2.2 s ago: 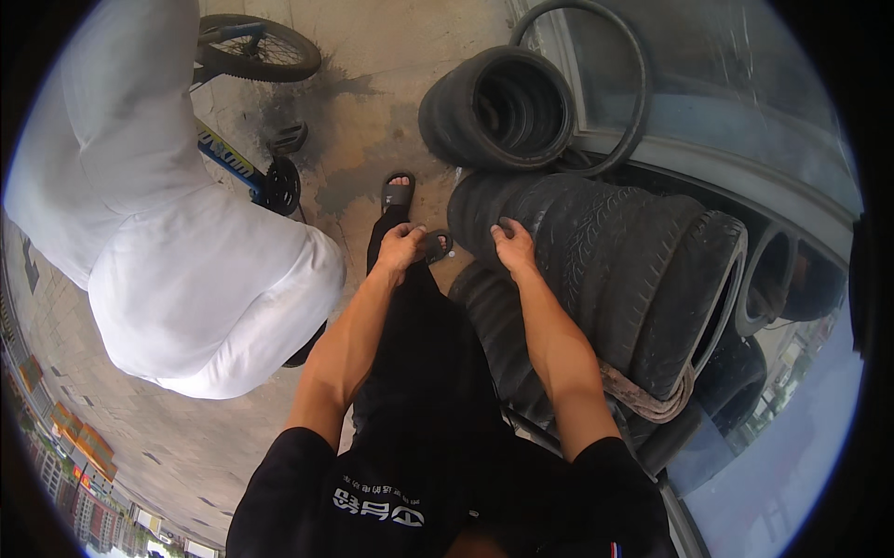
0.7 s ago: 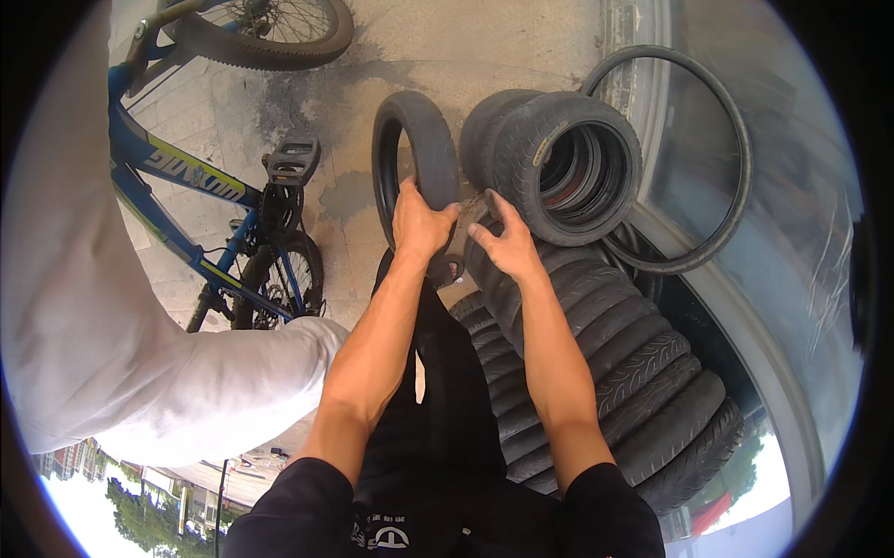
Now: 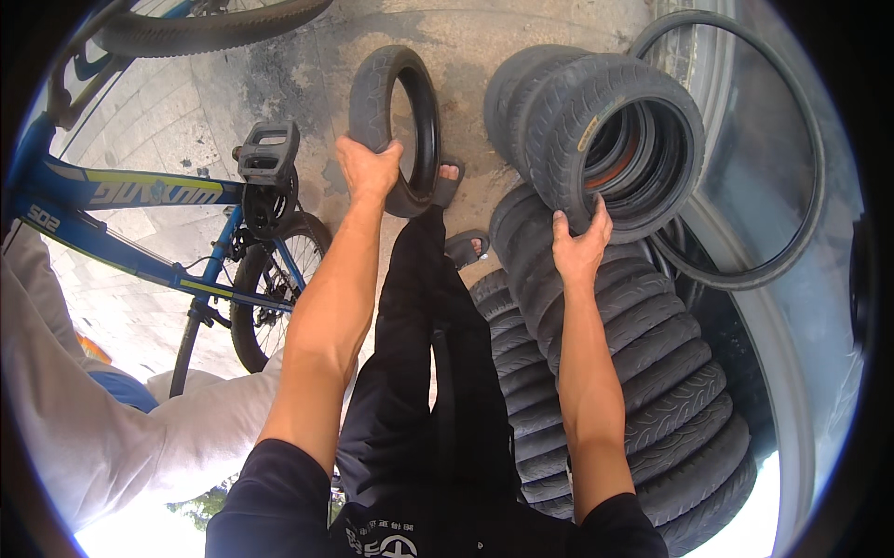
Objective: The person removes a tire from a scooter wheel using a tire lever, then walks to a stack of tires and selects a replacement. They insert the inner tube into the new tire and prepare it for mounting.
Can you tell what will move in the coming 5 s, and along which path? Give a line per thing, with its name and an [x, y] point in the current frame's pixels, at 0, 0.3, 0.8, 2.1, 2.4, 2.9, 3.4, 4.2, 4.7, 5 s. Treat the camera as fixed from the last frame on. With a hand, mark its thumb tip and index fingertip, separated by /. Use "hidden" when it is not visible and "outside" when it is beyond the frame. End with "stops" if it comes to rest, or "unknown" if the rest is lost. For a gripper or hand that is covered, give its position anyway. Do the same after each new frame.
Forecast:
worn smooth black scooter tire: [394, 131] [388, 135] [390, 137] [408, 137] [404, 141] [397, 146] [397, 148] [412, 130] [429, 131] [431, 130]
left hand: [397, 144]/[350, 139] [375, 152]/[336, 150] [372, 153]/[337, 153] [423, 157]/[376, 154] [412, 154]/[371, 156] [379, 154]/[354, 158] [382, 158]/[355, 163] [393, 109]/[383, 127] [454, 132]/[407, 139] [460, 138]/[412, 143]
right hand: [558, 215]/[600, 194] [563, 214]/[602, 195] [553, 213]/[591, 189] [549, 195]/[584, 172] stops

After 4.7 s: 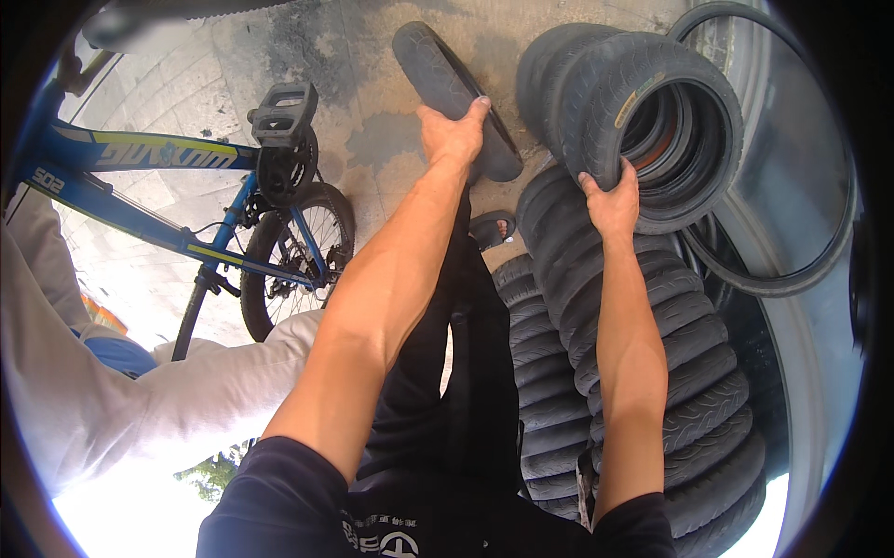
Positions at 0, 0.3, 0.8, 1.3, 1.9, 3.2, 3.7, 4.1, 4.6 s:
worn smooth black scooter tire: [457, 102] [458, 101] [452, 101] [452, 100] [435, 114] [377, 104] [369, 100] [373, 103] [361, 102]
black treaded tire with yellow label: [651, 133] [651, 134] [662, 136] [663, 137] [721, 178] [427, 97] [424, 96] [427, 101] [420, 100]
dusty gray-black scooter tire: [603, 112] [603, 112] [603, 112] [603, 112] [603, 112] [603, 112] [638, 120] [739, 161] [585, 50]
left hand: [483, 102]/[433, 109] [489, 108]/[438, 113] [479, 107]/[428, 110] [477, 106]/[423, 110] [451, 136]/[412, 137] [440, 107]/[357, 131] [427, 105]/[344, 129] [430, 117]/[350, 135] [420, 112]/[347, 127]
right hand: [584, 174]/[621, 156] [584, 175]/[623, 157] [590, 180]/[629, 163] [586, 181]/[625, 162] [809, 311]/[782, 242] [501, 124]/[539, 91] [576, 150]/[624, 136] [760, 228]/[769, 202] [706, 137]/[672, 91]

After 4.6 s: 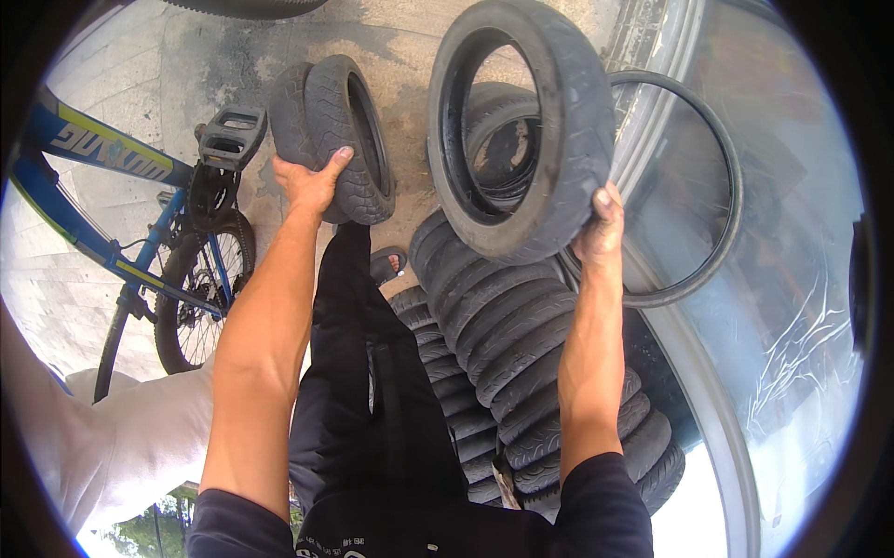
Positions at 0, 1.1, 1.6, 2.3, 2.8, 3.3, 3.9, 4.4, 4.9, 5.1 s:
worn smooth black scooter tire: [296, 134] [281, 134] [273, 134] [267, 127] [269, 131] [274, 138] [277, 139] [283, 135] [297, 128] [298, 126]
black treaded tire with yellow label: [349, 139] [310, 135] [303, 131] [295, 131] [298, 131] [301, 134] [307, 139] [312, 134] [329, 130] [329, 128]
dusty gray-black scooter tire: [521, 131] [387, 140] [395, 146] [387, 151] [392, 151] [386, 144] [388, 143] [390, 143] [411, 142] [411, 142]
black tire with orange inner lining: [506, 153] [506, 153] [506, 153] [506, 153] [506, 153] [506, 153] [518, 162] [525, 167] [532, 170] [543, 174]
left hand: [350, 152]/[275, 156] [320, 158]/[242, 163] [306, 167]/[229, 176] [295, 181]/[221, 179] [302, 181]/[226, 180] [325, 179]/[233, 179] [335, 170]/[240, 176] [338, 171]/[242, 176] [366, 157]/[262, 159] [364, 155]/[260, 156]
right hand: [597, 193]/[575, 156] [347, 193]/[387, 147] [325, 202]/[365, 162] [317, 204]/[355, 164] [320, 207]/[356, 168] [426, 179]/[461, 169] [446, 189]/[473, 176] [464, 199]/[489, 182] [478, 210]/[510, 192] [495, 213]/[535, 195]

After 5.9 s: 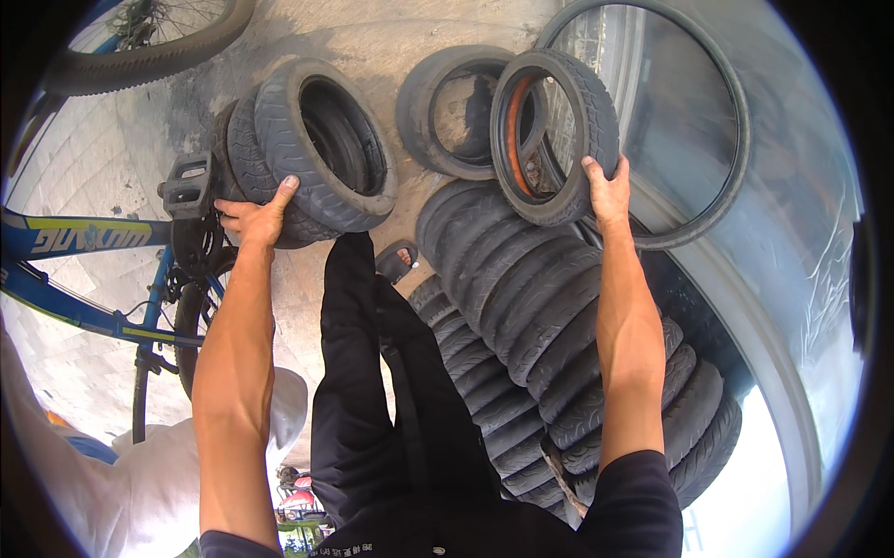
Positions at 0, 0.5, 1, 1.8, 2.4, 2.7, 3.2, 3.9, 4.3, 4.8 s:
worn smooth black scooter tire: [240, 176] [246, 175] [240, 171] [232, 173] [254, 159] [249, 160] [262, 173] [343, 150] [352, 149] [349, 185]
black treaded tire with yellow label: [268, 162] [268, 164] [269, 159] [266, 158] [291, 150] [288, 154] [292, 160] [392, 133] [415, 134] [416, 142]
dusty gray-black scooter tire: [326, 145] [325, 147] [327, 145] [330, 144] [349, 143] [347, 143] [341, 149] [435, 131] [461, 128] [469, 141]
black tire with orange inner lining: [555, 137] [560, 137] [554, 137] [546, 137] [552, 137] [555, 135] [557, 134] [552, 136] [579, 139] [649, 235]
left hand: [294, 183]/[213, 210] [295, 186]/[215, 216] [293, 185]/[213, 212] [288, 183]/[208, 210] [337, 180]/[241, 202] [339, 181]/[242, 203] [356, 193]/[255, 209] [456, 194]/[359, 168] [461, 197]/[403, 160] [467, 232]/[479, 225]
right hand: [583, 158]/[614, 152] [584, 163]/[629, 151] [572, 163]/[620, 152] [556, 161]/[602, 150] [566, 161]/[616, 152] [574, 161]/[618, 151] [581, 160]/[625, 151] [563, 160]/[609, 150] [578, 174]/[632, 173] [677, 338]/[672, 300]

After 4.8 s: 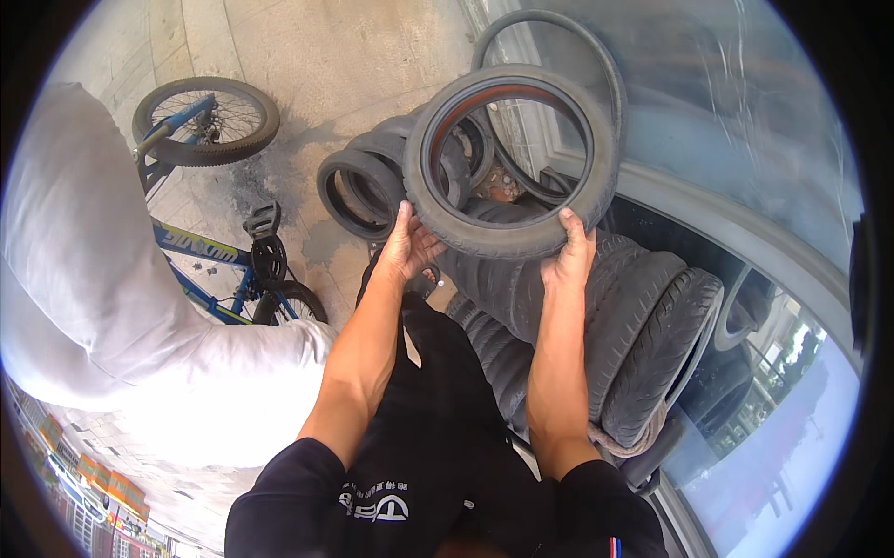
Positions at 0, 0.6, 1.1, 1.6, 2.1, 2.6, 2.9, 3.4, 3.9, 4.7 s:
black tire with orange inner lining: [511, 162] [528, 197] [571, 201] [535, 218] [522, 261] [531, 237] [555, 342] [541, 365] [567, 378] [586, 257]
left hand: [403, 198]/[432, 207] [408, 245]/[423, 223] [354, 193]/[394, 168] [395, 294]/[330, 178] [380, 315]/[303, 186] [375, 326]/[329, 195] [418, 370]/[361, 243] [425, 378]/[402, 319] [444, 395]/[437, 346] [275, 294]/[307, 176]
right hand: [564, 214]/[575, 204] [605, 285]/[587, 257] [636, 318]/[630, 270] [621, 280]/[683, 240] [656, 275]/[724, 164] [681, 271]/[674, 213] [645, 365]/[769, 273] [603, 379]/[688, 327] [620, 396]/[728, 334] [717, 363]/[758, 255]

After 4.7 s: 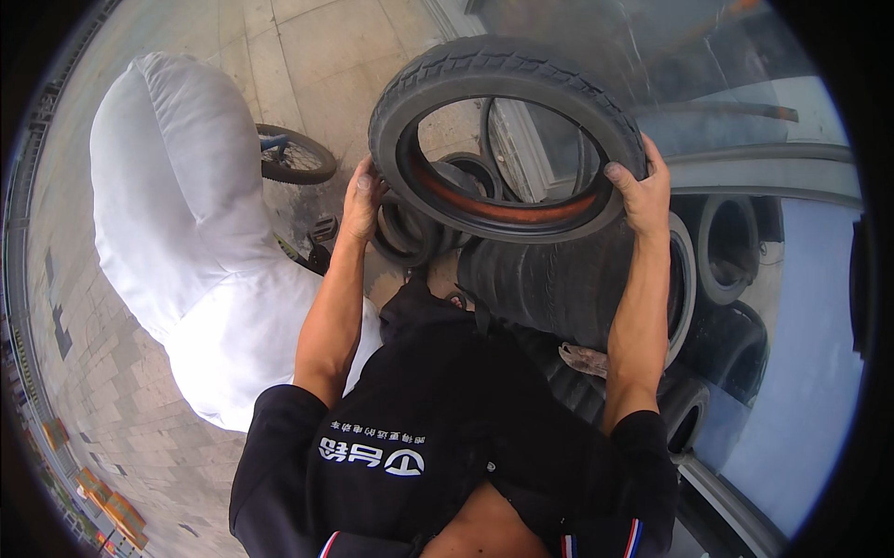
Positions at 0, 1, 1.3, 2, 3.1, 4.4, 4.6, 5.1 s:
black tire with orange inner lining: [507, 141] [496, 157] [504, 150] [513, 161] [504, 176] [511, 180] [513, 184] [514, 176]
left hand: [364, 177]/[379, 148] [324, 197]/[342, 143] [338, 191]/[358, 146] [430, 165]/[405, 131] [420, 161]/[407, 149] [413, 185]/[405, 160] [419, 187]/[407, 152] [427, 179]/[396, 127]
right hand: [602, 166]/[623, 127] [619, 249]/[653, 179] [628, 233]/[646, 172] [638, 182]/[613, 173] [604, 182]/[593, 182] [583, 154]/[620, 106] [570, 137]/[593, 85] [591, 142]/[620, 100]

